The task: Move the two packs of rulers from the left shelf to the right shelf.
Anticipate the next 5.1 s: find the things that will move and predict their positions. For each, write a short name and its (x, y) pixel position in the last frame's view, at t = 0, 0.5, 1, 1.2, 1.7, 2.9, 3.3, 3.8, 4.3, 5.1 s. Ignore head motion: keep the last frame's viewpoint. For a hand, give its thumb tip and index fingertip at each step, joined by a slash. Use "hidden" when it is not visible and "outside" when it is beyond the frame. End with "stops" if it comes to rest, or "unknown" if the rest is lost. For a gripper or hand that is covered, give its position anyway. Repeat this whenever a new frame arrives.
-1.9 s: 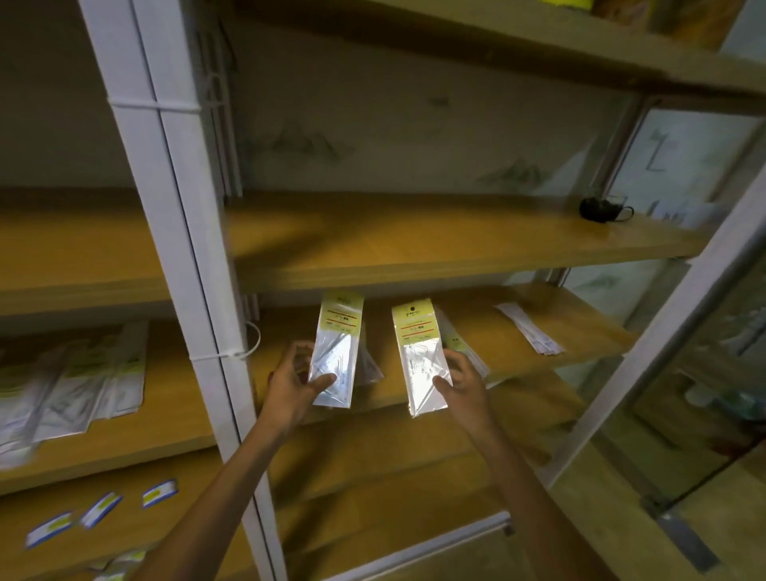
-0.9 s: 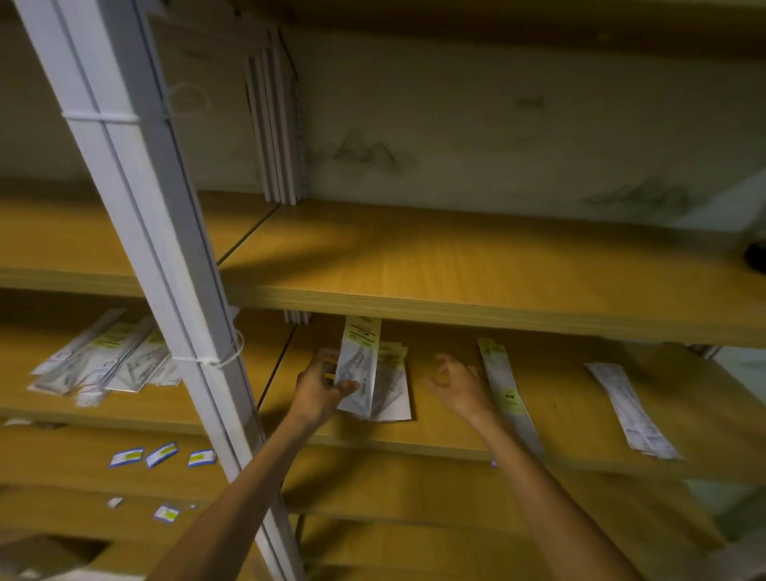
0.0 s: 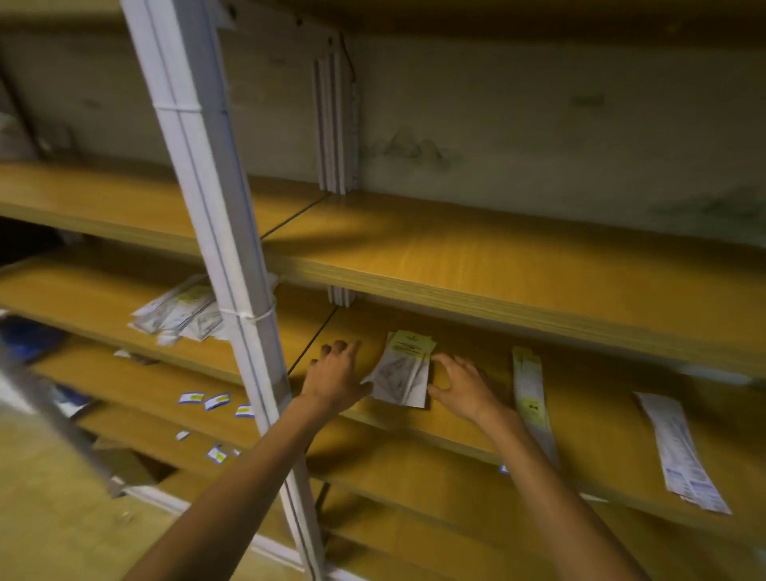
set-square ruler pack with yellow header: (182, 308) (182, 308) (182, 308) (182, 308) (182, 308) (164, 320) (137, 306) (166, 294) (161, 298) (135, 348)
long ruler pack with yellow label: (242, 310) (242, 310) (242, 310) (242, 310) (242, 310) (242, 310) (242, 310) (248, 316) (244, 312) (158, 377)
left hand: (374, 384)/(360, 338) (276, 448)/(273, 400) (81, 442)/(88, 392) (59, 418)/(65, 371) (114, 341)/(120, 311) (131, 328)/(142, 301) (103, 314)/(111, 295) (134, 304)/(142, 283) (131, 316)/(135, 292) (82, 380)/(102, 340)
right hand: (429, 384)/(432, 353) (306, 410)/(312, 378) (134, 423)/(154, 386) (128, 395)/(149, 366) (170, 330)/(188, 310) (201, 338)/(222, 324) (215, 323)/(244, 316) (228, 332)/(265, 319) (244, 330)/(250, 321) (133, 435)/(159, 395)

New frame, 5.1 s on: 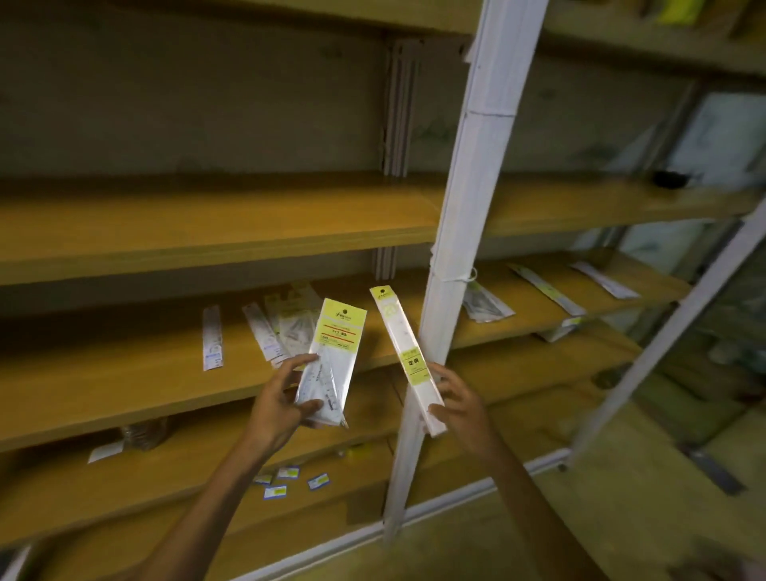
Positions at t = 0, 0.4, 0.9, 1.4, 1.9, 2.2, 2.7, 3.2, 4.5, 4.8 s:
set-square ruler pack with yellow header: (330, 362) (465, 366) (553, 336) (494, 296) (474, 295) (486, 295) (476, 296) stops
long ruler pack with yellow label: (408, 359) (554, 369) (643, 345) (584, 298) (555, 274) (554, 273) (555, 288) stops
left hand: (325, 406)/(320, 361) (460, 407)/(461, 363) (567, 368)/(557, 332) (511, 317)/(499, 290) (495, 303)/(477, 288) (510, 290)/(490, 267) (542, 298)/(520, 275) (539, 314)/(513, 289) (321, 451)/(274, 420) (263, 400)/(223, 374)
right hand: (425, 409)/(426, 368) (567, 423)/(573, 383) (656, 382)/(656, 353) (598, 325)/(596, 304) (568, 289)/(564, 273) (569, 285)/(563, 270) (576, 298)/(567, 287) (574, 296)/(561, 277) (383, 394)/(359, 366) (332, 359)/(312, 335)

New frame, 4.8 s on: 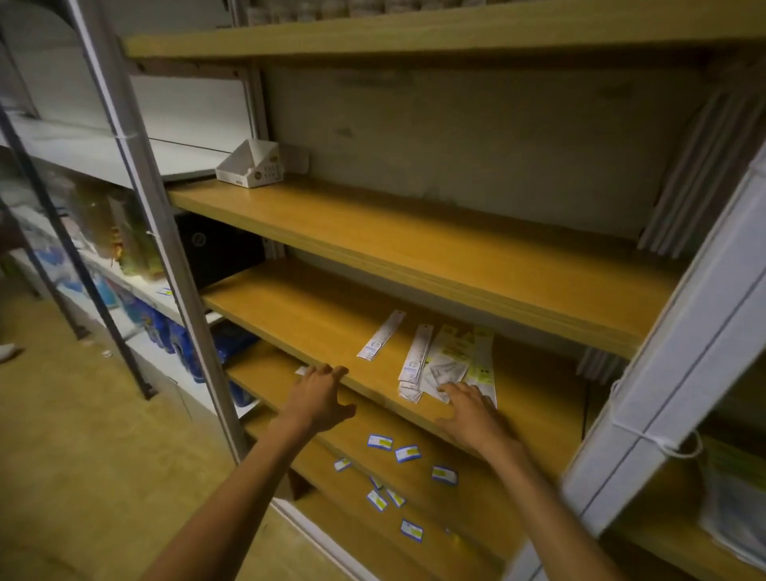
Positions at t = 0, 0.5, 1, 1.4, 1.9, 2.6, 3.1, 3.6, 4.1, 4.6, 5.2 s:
short white ruler pack: (382, 334) (382, 334) (382, 334) (382, 334) (383, 331) (390, 333) (387, 339) (392, 346) (506, 477) outside outside
short white ruler pack: (415, 357) (415, 357) (415, 357) (415, 357) (426, 354) (461, 363) (458, 366) (452, 384) outside outside hidden
left hand: (357, 405)/(347, 363) (356, 353)/(358, 322) (346, 345)/(355, 320) (350, 347)/(358, 320) (372, 351)/(369, 327) (376, 349)/(371, 336) (363, 358)/(365, 342) (362, 378)/(375, 337) (448, 508)/(487, 450) outside outside
right hand: (438, 416)/(439, 382) (408, 360)/(428, 341) (410, 364)/(429, 363) (408, 362)/(426, 368) (433, 367)/(437, 356) (462, 384)/(468, 364) (459, 393)/(465, 373) (440, 416)/(458, 393) outside outside unknown

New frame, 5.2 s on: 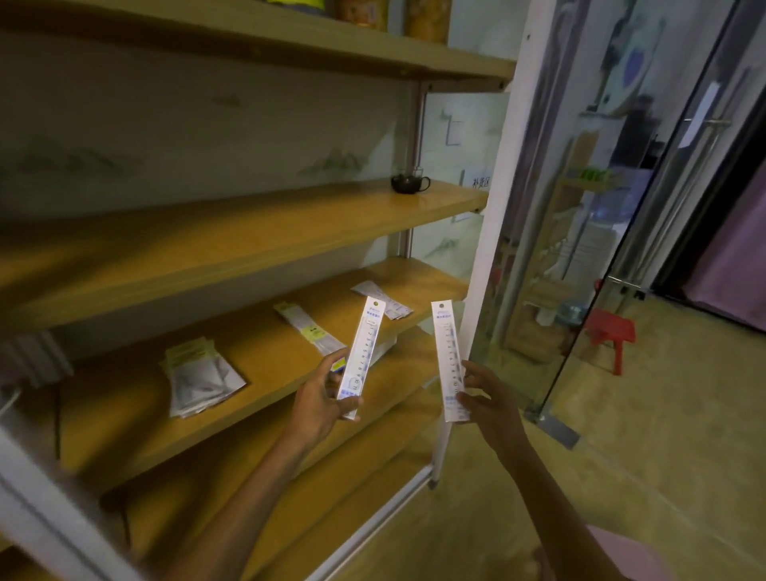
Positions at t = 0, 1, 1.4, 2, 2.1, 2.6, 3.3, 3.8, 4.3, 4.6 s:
short white ruler pack: (360, 357) (347, 291) (350, 294) (376, 283) (378, 286) (385, 297) (385, 297) hidden hidden hidden
short white ruler pack: (450, 361) (394, 281) (389, 290) (397, 293) (397, 293) hidden hidden hidden hidden hidden
left hand: (363, 402)/(350, 349) (363, 307)/(336, 281) (368, 310)/(341, 287) (394, 300)/(369, 284) (397, 301)/(371, 287) (389, 297)/(360, 286) (246, 439)/(185, 421) outside outside outside
right hand: (457, 396)/(461, 370) (407, 295)/(398, 284) (399, 300)/(395, 292) (414, 284)/(405, 268) (416, 283)/(407, 269) (409, 284)/(399, 271) (281, 386)/(258, 366) outside outside outside

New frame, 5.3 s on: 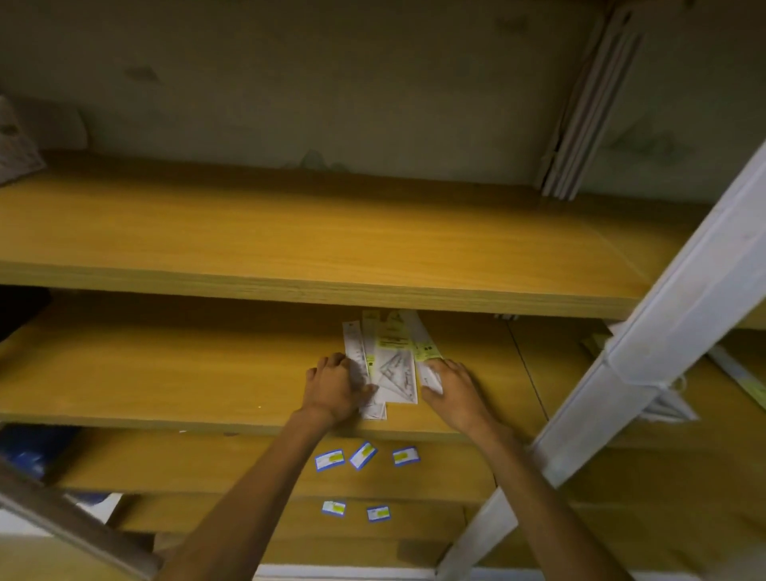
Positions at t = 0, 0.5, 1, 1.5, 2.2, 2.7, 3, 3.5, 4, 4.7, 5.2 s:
short white ruler pack: (356, 355) (345, 353) (346, 354) (345, 354) (346, 361) (328, 353) (328, 352) (321, 351) (319, 353) (415, 382) (569, 501)
set-square ruler pack with yellow header: (394, 362) (394, 362) (394, 362) (394, 362) (394, 362) (394, 362) (394, 362) (392, 355) (383, 359) (487, 413) (747, 578)
left hand: (376, 384)/(353, 375) (345, 393)/(332, 369) (345, 388)/(335, 389) (340, 394)/(328, 394) (334, 393)/(328, 375) (323, 394)/(313, 372) (321, 389)/(312, 367) (314, 388)/(305, 365) (313, 390)/(304, 368) (409, 442)/(401, 389) outside/(576, 525)
right hand: (423, 387)/(425, 361) (433, 383)/(435, 359) (425, 382)/(426, 359) (430, 394)/(432, 369) (412, 391)/(418, 371) (374, 386)/(415, 365) (374, 387)/(413, 371) (366, 378)/(413, 375) (390, 380)/(404, 359) (501, 456)/(510, 415) outside

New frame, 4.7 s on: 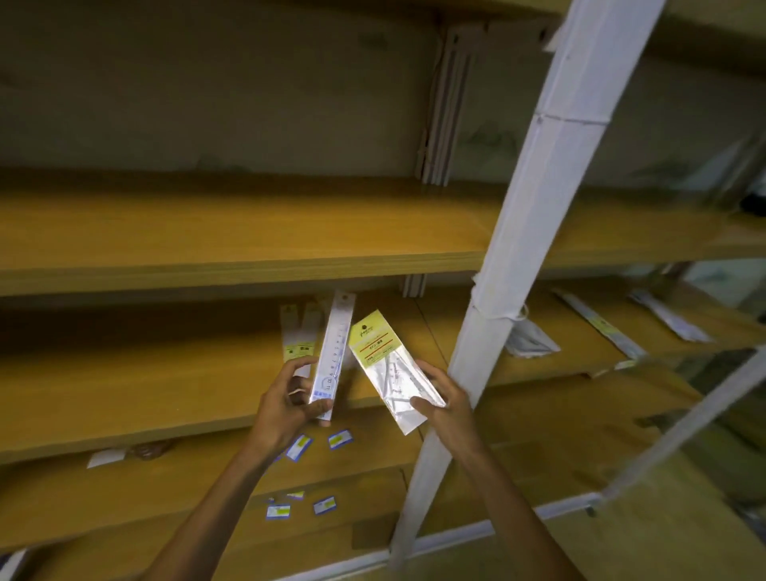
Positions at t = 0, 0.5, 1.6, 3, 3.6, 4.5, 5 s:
short white ruler pack: (332, 356) (485, 433) (566, 329) (649, 311) (727, 312) (694, 304) (713, 310)
set-square ruler pack with yellow header: (396, 370) (580, 442) (588, 336) (526, 327) stops
left hand: (330, 407)/(318, 362) (485, 498)/(464, 434) (566, 379)/(539, 336) (645, 347)/(627, 308) (725, 345)/(697, 309) (693, 323)/(680, 321) (706, 327)/(675, 304)
right hand: (410, 402)/(413, 367) (615, 495)/(612, 448) (610, 356)/(614, 334) (703, 349)/(698, 323) outside (735, 314)/(724, 294) (733, 322)/(717, 301)

